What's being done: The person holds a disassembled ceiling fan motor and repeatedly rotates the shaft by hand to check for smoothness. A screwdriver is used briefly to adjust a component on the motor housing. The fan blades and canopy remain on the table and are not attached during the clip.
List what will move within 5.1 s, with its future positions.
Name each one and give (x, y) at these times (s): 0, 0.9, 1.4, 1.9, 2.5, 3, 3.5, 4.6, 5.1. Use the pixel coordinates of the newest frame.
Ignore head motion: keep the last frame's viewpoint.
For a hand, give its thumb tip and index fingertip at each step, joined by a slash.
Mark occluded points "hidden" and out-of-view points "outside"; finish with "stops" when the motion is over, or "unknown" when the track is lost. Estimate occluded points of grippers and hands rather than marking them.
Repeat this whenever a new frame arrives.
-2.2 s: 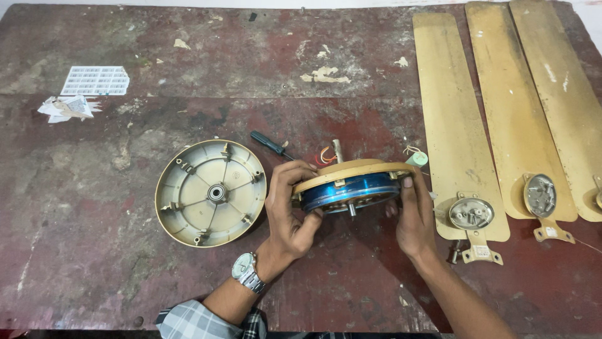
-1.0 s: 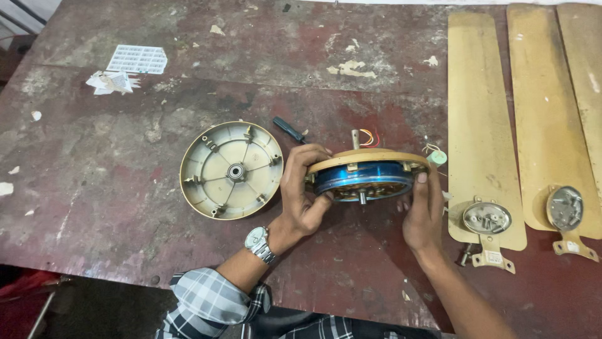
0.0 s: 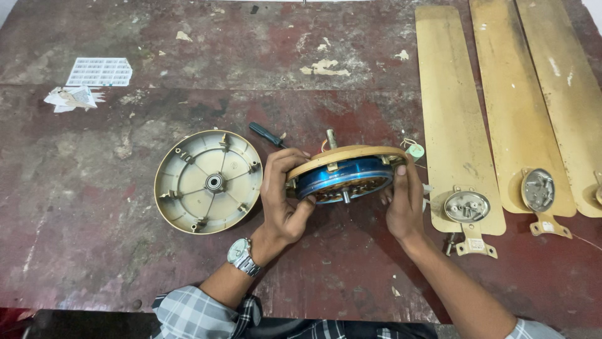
left hand: (310, 198)/(303, 161) (308, 198)/(302, 160) (314, 194)/(302, 160) (316, 190)/(304, 159) (324, 186)/(304, 159) (312, 196)/(304, 158) (312, 192)/(304, 158) (327, 192)/(308, 161) (334, 191)/(307, 162)

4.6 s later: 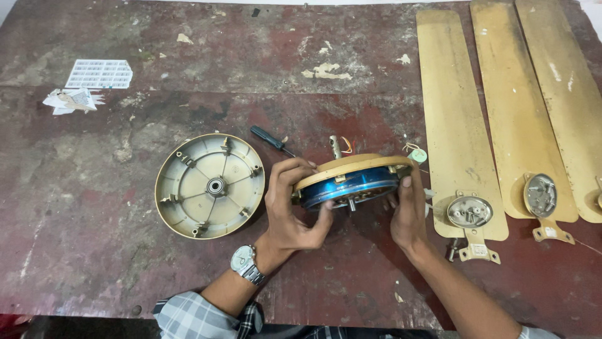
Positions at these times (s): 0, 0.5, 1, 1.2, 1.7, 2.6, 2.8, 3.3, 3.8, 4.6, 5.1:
ceiling fan motor with tan cover and blue ring: (348, 180) (348, 179) (341, 170) (341, 175) (342, 169) (335, 167) (337, 166) (342, 168) (346, 171) (339, 170) (336, 168)
left hand: (328, 200)/(309, 169) (335, 198)/(309, 169) (320, 197)/(299, 161) (302, 195)/(299, 168) (305, 191)/(304, 167) (316, 200)/(305, 172) (316, 198)/(305, 170) (327, 204)/(313, 176) (334, 209)/(322, 179) (326, 203)/(314, 175) (322, 200)/(308, 172)
right hand: (410, 177)/(389, 162) (410, 177)/(390, 163) (355, 207)/(406, 153) (351, 204)/(398, 163) (352, 201)/(365, 187) (360, 190)/(369, 171) (363, 186)/(369, 171) (359, 183)/(368, 184) (361, 180)/(368, 188) (359, 181)/(366, 183) (362, 172)/(366, 168)

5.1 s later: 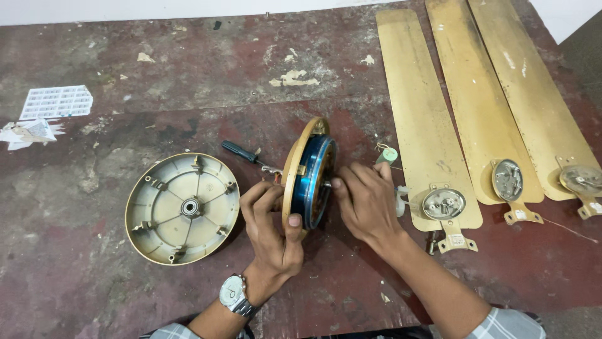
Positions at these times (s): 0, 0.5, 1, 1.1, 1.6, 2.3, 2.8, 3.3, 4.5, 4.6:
ceiling fan motor with tan cover and blue ring: (308, 179) (304, 176) (310, 176) (312, 175) (310, 175) (312, 177) (321, 180) stops
left hand: (294, 214)/(279, 186) (288, 210)/(274, 182) (295, 212)/(282, 185) (298, 213)/(282, 185) (296, 211)/(281, 185) (300, 216)/(287, 187) (304, 218)/(296, 191) (302, 217)/(294, 188) stops
right hand: (336, 179)/(339, 175) (328, 194)/(338, 175) (331, 186)/(341, 181) (338, 176)/(342, 181) (333, 189)/(343, 168) (338, 191)/(342, 171) (350, 178)/(353, 186) (343, 189)/(347, 189) (346, 183)/(347, 189) (336, 200)/(347, 183)

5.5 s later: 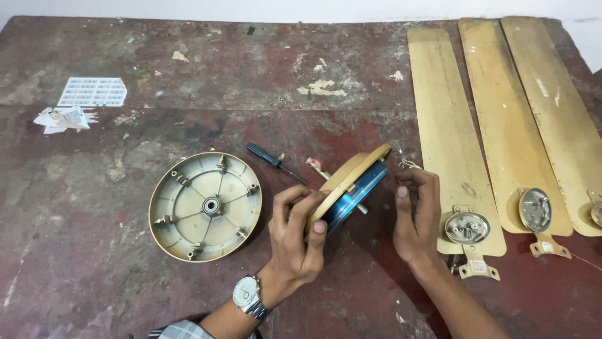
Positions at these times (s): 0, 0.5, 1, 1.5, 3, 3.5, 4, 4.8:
ceiling fan motor with tan cover and blue ring: (350, 189) (369, 200) (362, 198) (346, 189) (343, 198) (344, 200) (330, 209) (329, 225)
screwdriver with dark green handle: (276, 162) (276, 162) (276, 162) (276, 162) (276, 162) (277, 158) (376, 132) (408, 213)
left hand: (320, 219)/(319, 191) (348, 237)/(343, 209) (330, 225)/(330, 201) (294, 195)/(305, 175) (294, 200)/(307, 184) (294, 201)/(309, 186) (275, 184)/(296, 176) (275, 198)/(292, 191)
right hand: (402, 185)/(401, 174) (419, 188)/(420, 155) (419, 181)/(408, 156) (406, 180)/(406, 164) (275, 116)/(254, 118) (286, 146)/(275, 139) (390, 144)/(382, 124) (420, 234)/(419, 213)

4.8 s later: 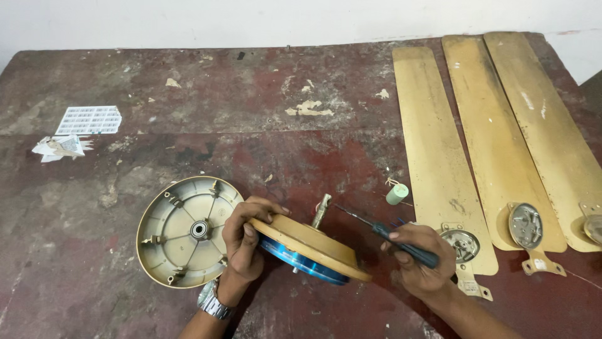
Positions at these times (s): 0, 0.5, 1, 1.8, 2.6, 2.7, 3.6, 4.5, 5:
screwdriver with dark green handle: (386, 234) (380, 237) (375, 234) (372, 221) (308, 186) (326, 204) (354, 222) (334, 213) (324, 209)
left hand: (250, 224)/(270, 217) (253, 229)/(272, 220) (252, 231)/(273, 221) (253, 231)/(272, 220) (257, 234)/(278, 221) (252, 227)/(274, 215) (256, 229)/(278, 218) (262, 225)/(283, 214) (263, 224)/(285, 216)
right hand: (398, 255)/(397, 233) (392, 260)/(391, 237) (387, 256)/(388, 236) (387, 238)/(376, 217) (316, 197)/(309, 168) (330, 208)/(334, 184) (350, 230)/(348, 213) (284, 159)/(289, 180) (319, 177)/(316, 198)

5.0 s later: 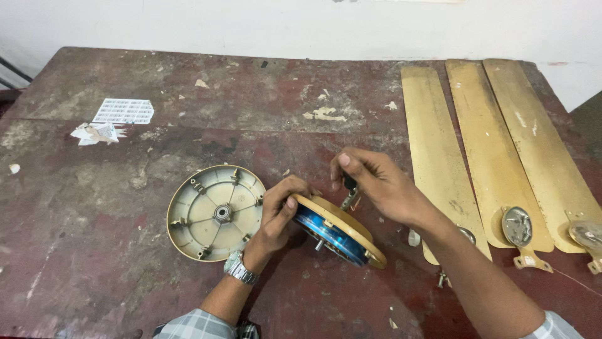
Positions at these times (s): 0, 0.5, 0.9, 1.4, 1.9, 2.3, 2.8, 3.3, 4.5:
ceiling fan motor with tan cover and blue ring: (335, 230) (334, 218) (327, 226) (327, 230) (332, 216) (311, 236) (304, 240) stops
screwdriver with dark green handle: (351, 185) (364, 177) (383, 206) (358, 196) (358, 192) (354, 235) (363, 238) (322, 178) (360, 228)
left hand: (292, 198)/(309, 197) (290, 195)/(307, 187) (282, 200)/(301, 193) (280, 203)/(305, 195) (292, 197)/(300, 188) (285, 189)/(295, 190) (273, 192)/(287, 197) (279, 196)/(290, 200) (274, 193)/(287, 197)
right hand: (348, 157)/(339, 181) (391, 157)/(365, 181) (394, 200)/(384, 206) (357, 209)/(355, 196) (354, 201)/(350, 182) (348, 243)/(340, 221) (370, 216)/(350, 227) (323, 183)/(318, 181) (358, 230)/(351, 227)

